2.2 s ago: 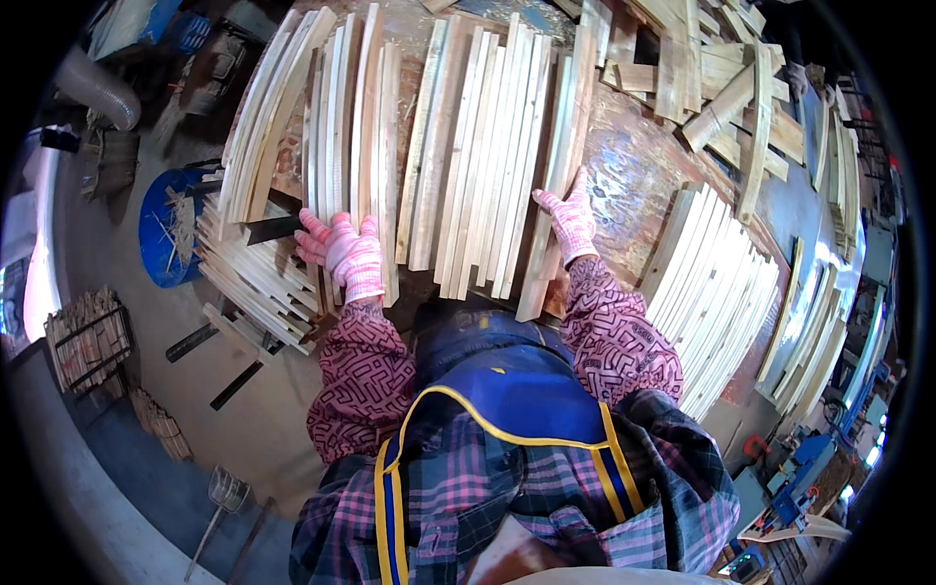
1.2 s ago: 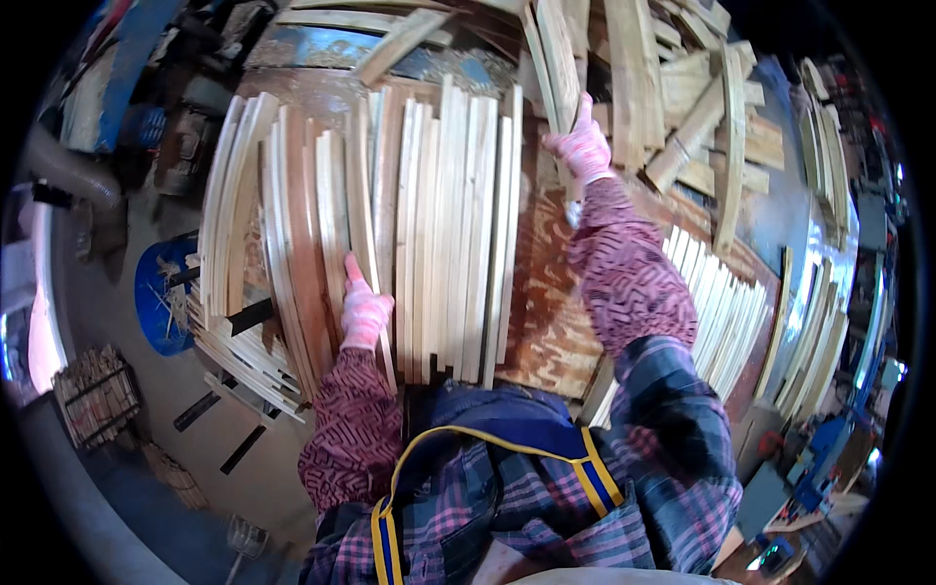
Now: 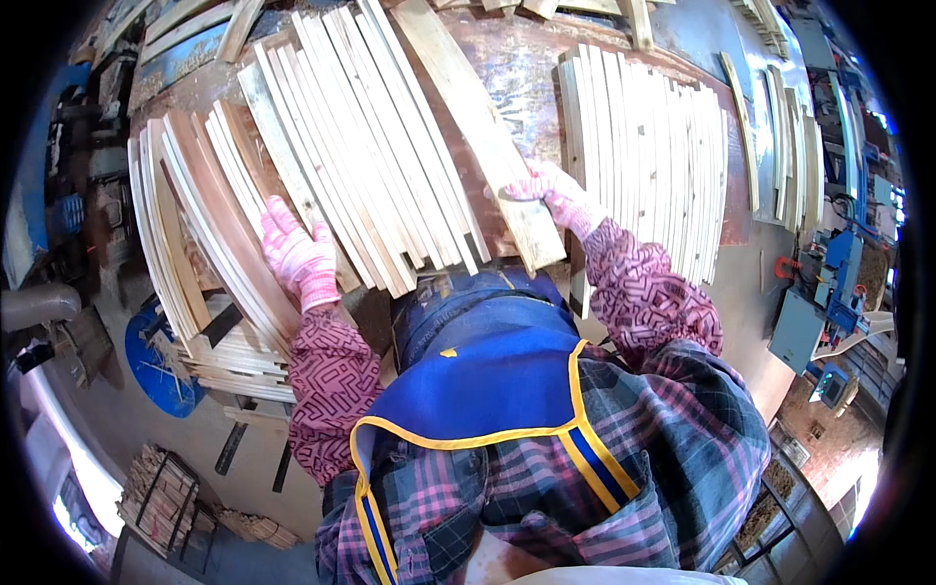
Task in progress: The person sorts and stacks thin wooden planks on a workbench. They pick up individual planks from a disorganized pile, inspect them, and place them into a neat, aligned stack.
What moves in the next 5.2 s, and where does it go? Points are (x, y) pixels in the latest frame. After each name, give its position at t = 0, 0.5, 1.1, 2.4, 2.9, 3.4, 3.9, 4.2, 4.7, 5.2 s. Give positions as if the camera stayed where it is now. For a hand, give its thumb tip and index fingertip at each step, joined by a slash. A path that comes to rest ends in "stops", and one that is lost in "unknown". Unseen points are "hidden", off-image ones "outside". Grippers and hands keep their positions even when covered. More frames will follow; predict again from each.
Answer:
wide pale wooden plank: (480, 132) (559, 66) (475, 32) hidden hidden hidden hidden hidden hidden hidden
tan wooden plank: hidden hidden hidden (335, 51) (342, 6) (324, 135) (321, 168) (242, 216) (228, 239) (228, 239)
light brown wooden slat: hidden hidden hidden outside (453, 57) (441, 116) stops
long yellowish wooden plank: hidden hidden hidden hidden outside outside outside outside (357, 152) (381, 172)
left hand: (315, 224)/(270, 200) (305, 204)/(278, 202) (326, 220)/(300, 214) (314, 251)/(274, 231) (341, 109)/(296, 78) (331, 168)/(335, 151) (353, 291)/(358, 270) (299, 297)/(242, 277) (278, 269)/(224, 269) (265, 269)/(220, 263)
right hand: (508, 190)/(493, 175) (544, 141)/(539, 116) (491, 105)/(479, 80) (403, 24)/outside (473, 108)/(478, 104) outside outside (457, 82)/(469, 14) (407, 283)/(402, 239) (398, 304)/(407, 257)

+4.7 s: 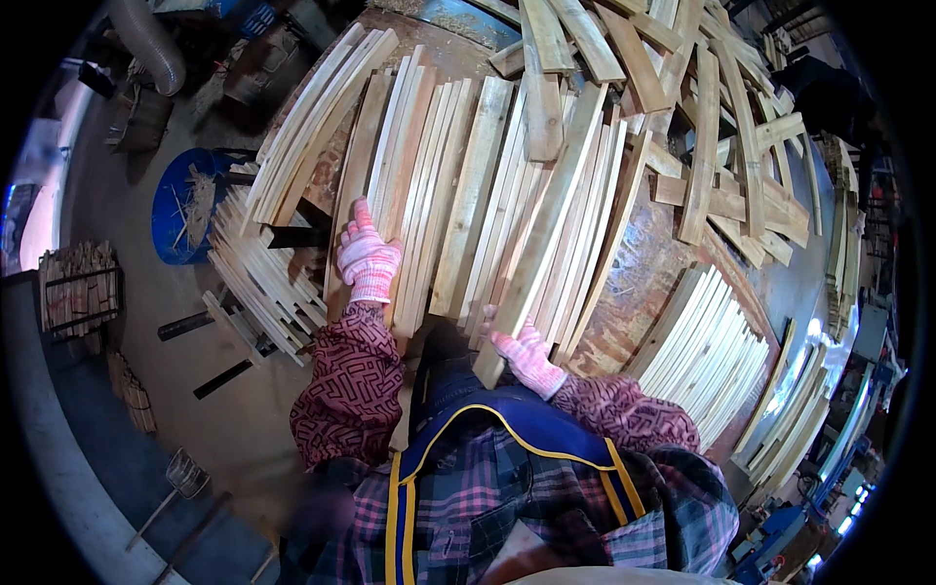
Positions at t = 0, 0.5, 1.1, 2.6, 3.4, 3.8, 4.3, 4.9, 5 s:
knotty wooden plank: (469, 197) (469, 197) (469, 197) (482, 178) (496, 203) hidden hidden hidden hidden
long yellowish wooden plank: (546, 227) (539, 250) (623, 227) hidden hidden hidden hidden hidden hidden
greyish wooden plank: (541, 85) (541, 85) (541, 85) (541, 85) (548, 81) (498, 169) (467, 184) (466, 195) (472, 194)
wide pinkish wooden plank: hidden hidden hidden hidden (627, 88) (627, 88) (650, 80) (614, 253) (611, 261)
left hand: (397, 243)/(356, 201) (387, 233)/(349, 191) (392, 235)/(345, 197) (355, 228)/(319, 175) (356, 246)/(332, 186) (497, 212)/(489, 196) (464, 276)/(438, 259) (470, 263)/(452, 234) (485, 257)/(476, 212)
right hand: (492, 338)/(506, 304) (461, 346)/(491, 317) (500, 324)/(535, 297) (463, 231)/(501, 200) (528, 154)/(571, 123) (515, 265)/(507, 262) (598, 85)/(653, 104) (612, 323)/(607, 313) (608, 338)/(613, 328)

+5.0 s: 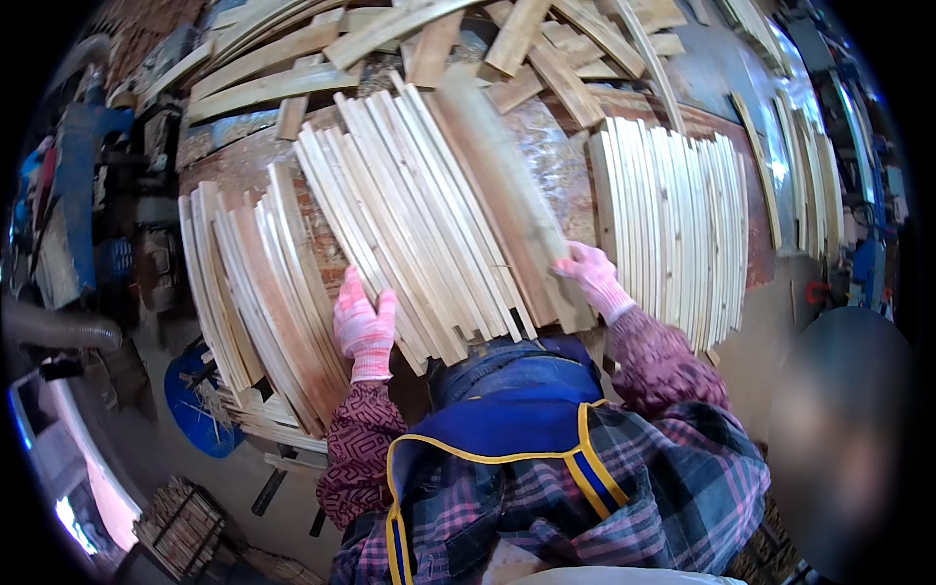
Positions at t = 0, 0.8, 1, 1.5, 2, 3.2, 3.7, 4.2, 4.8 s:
wide pinkish wooden plank: (505, 197) (485, 182) (485, 182) (485, 182) (485, 182) hidden hidden hidden hidden
long pale wooden plank: (402, 25) (425, 11) outside (588, 147) (566, 164) (468, 159) (455, 156) (414, 156) (346, 296)
reddish wooden plank: (434, 44) outside outside (569, 136) (439, 151) hidden hidden hidden hidden
brown wooden plank: outside outside outside outside outside outside (582, 14) (632, 101) (619, 208)
tan wooden slat: hidden hidden hidden hidden hidden outside outside (592, 41) (587, 167)
left hand: (393, 293)/(357, 267) (340, 327)/(292, 308) (335, 314)/(286, 301) (544, 233)/(543, 208) (449, 280)/(424, 259) (437, 229)/(381, 207) (478, 184)/(434, 149) (414, 143)/(375, 89) (357, 328)/(321, 292)
right hand: (555, 265)/(557, 249) (409, 8)/(480, 20) outside (584, 140)/(544, 133) (565, 200)/(563, 171) (487, 222)/(494, 193) (521, 77)/(580, 50) (618, 154)/(622, 114) (624, 254)/(596, 231)

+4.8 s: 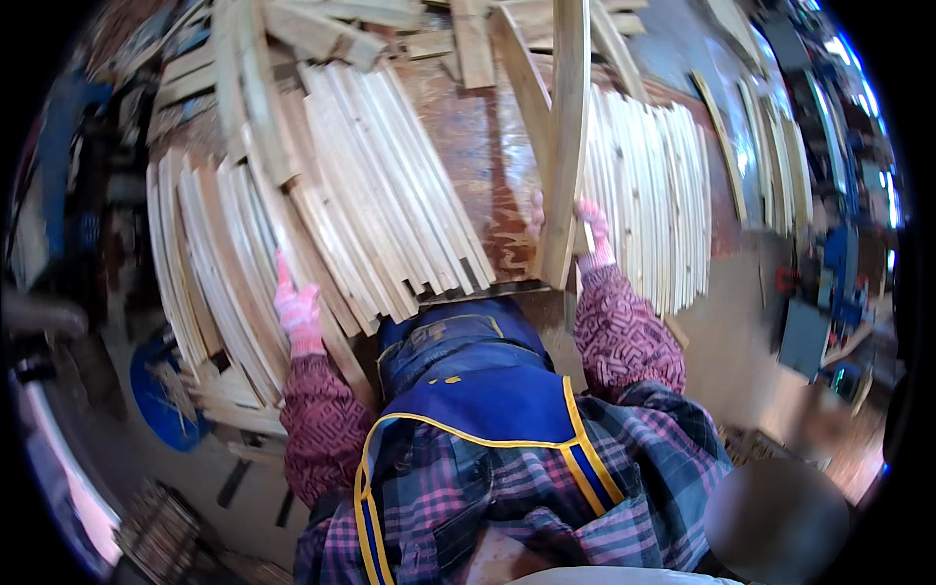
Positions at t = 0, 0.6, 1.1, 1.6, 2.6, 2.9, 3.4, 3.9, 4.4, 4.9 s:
long pale wooden plank: (300, 256) (315, 258) (319, 235) hidden hidden hidden hidden hidden hidden hidden
brown wooden plank: (566, 146) (492, 148) (527, 145) (574, 182) (506, 233) (506, 233) (506, 233) hidden hidden hidden
tan wooden slat: (529, 102) (470, 168) (456, 166) (446, 173) (446, 173) (446, 173) hidden hidden hidden hidden
wide yellowish wooden plank: hidden (256, 103) (256, 103) (266, 85) (357, 160) (346, 171) (282, 156) (403, 171) stops
bunch of wide wooden planks: hidden (302, 74) (302, 74) (302, 74) (426, 29) (409, 26) (474, 72) (487, 153) (480, 167) (480, 167)
long tan wooden plank: hidden (253, 77) (253, 77) (253, 77) (253, 77) (253, 77) (253, 77) (253, 77) (327, 31) (292, 233)
pale greenish wooden plank: hidden (514, 35) (514, 35) (514, 35) (514, 35) (514, 35) (514, 35) (514, 35) (492, 17) (499, 109)
left hand: (310, 289)/(277, 253) (315, 255)/(292, 236) (315, 221)/(287, 213) (284, 206)/(261, 184) (378, 281)/(364, 288) (375, 288)/(360, 287) (329, 319)/(313, 308) (348, 234)/(341, 240) (253, 147)/(244, 98) (339, 325)/(321, 307)
right hand: (578, 206)/(550, 188) (516, 263)/(516, 219) (501, 234)/(518, 218) (541, 245)/(552, 237) (450, 35)/(483, 45) (422, 1)/(482, 20) (505, 30)/(504, 17) (479, 157)/(509, 122) (556, 86)/(568, 42) (530, 200)/(508, 181)

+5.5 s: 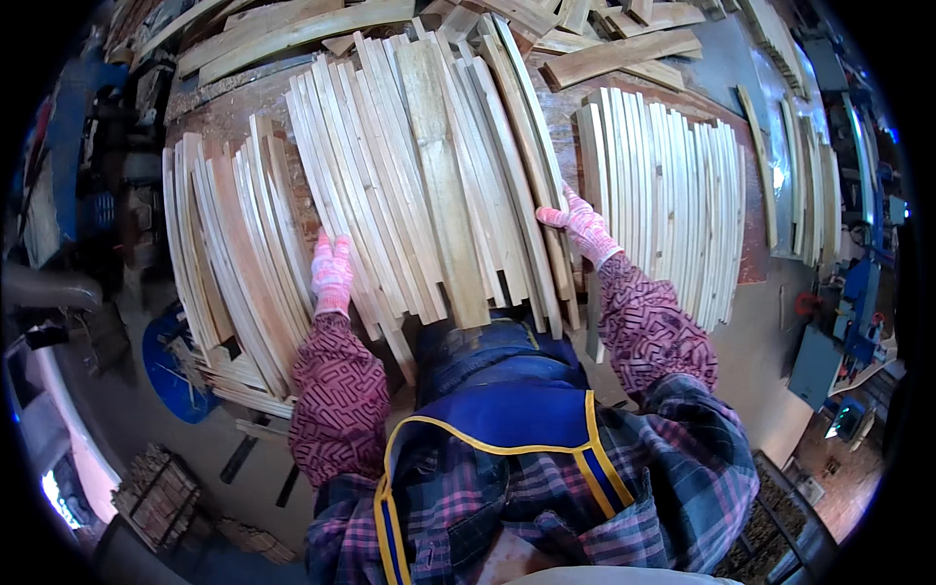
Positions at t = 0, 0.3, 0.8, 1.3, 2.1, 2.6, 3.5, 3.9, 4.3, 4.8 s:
row of pale wooden slats: (424, 183) (424, 183) (424, 183) (424, 183) (424, 183) (424, 183) (443, 199) (447, 197) (432, 196) (433, 169)
wide yellowish wooden plank: (442, 183) (442, 183) (442, 183) (442, 183) (445, 161) (553, 263) hidden hidden hidden hidden
bunch of wide wooden planks: (524, 175) (532, 173) (538, 202) (302, 213) (297, 232) hidden hidden hidden hidden hidden
pale greenish wooden plank: (537, 139) (548, 136) (575, 155) hidden hidden hidden hidden hidden hidden hidden
left hand: (337, 235)/(321, 228) (498, 224)/(482, 176) (567, 248)/(556, 221) (327, 277)/(296, 249) (482, 214)/(436, 159) (568, 230)/(546, 201) (385, 299)/(371, 275) (422, 256)/(406, 224) (308, 196)/(304, 184) (305, 166)/(305, 158)
right hand: (534, 215)/(564, 181) (535, 182)/(550, 157) (566, 188)/(560, 181) (560, 133)/(578, 121) (604, 260)/(606, 220) (535, 319)/(543, 300) (550, 277)/(596, 228) (557, 285)/(602, 234) (545, 207)/(566, 175) (527, 121)/(544, 104)

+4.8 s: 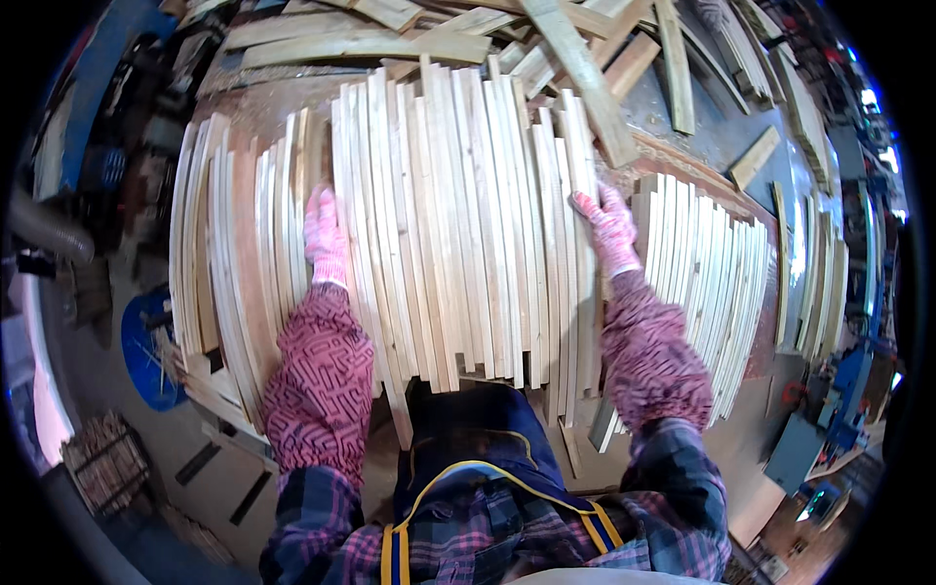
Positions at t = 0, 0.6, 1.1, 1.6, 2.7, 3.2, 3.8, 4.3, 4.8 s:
row of pale wooden slats: (465, 227) (453, 237) (453, 65) (451, 210) (470, 320) (470, 382) (517, 323) (475, 285) (479, 298)
left hand: (327, 193)/(328, 184) (322, 253)/(342, 245) unknown
right hand: (575, 195)/(590, 178) (591, 263)/(588, 225) (838, 102)/(797, 76) (642, 269)/(636, 241) (594, 298)/(611, 273) (585, 357)/(585, 348) (625, 366)/(624, 343) (564, 313)/(584, 300) (587, 310)/(594, 308)

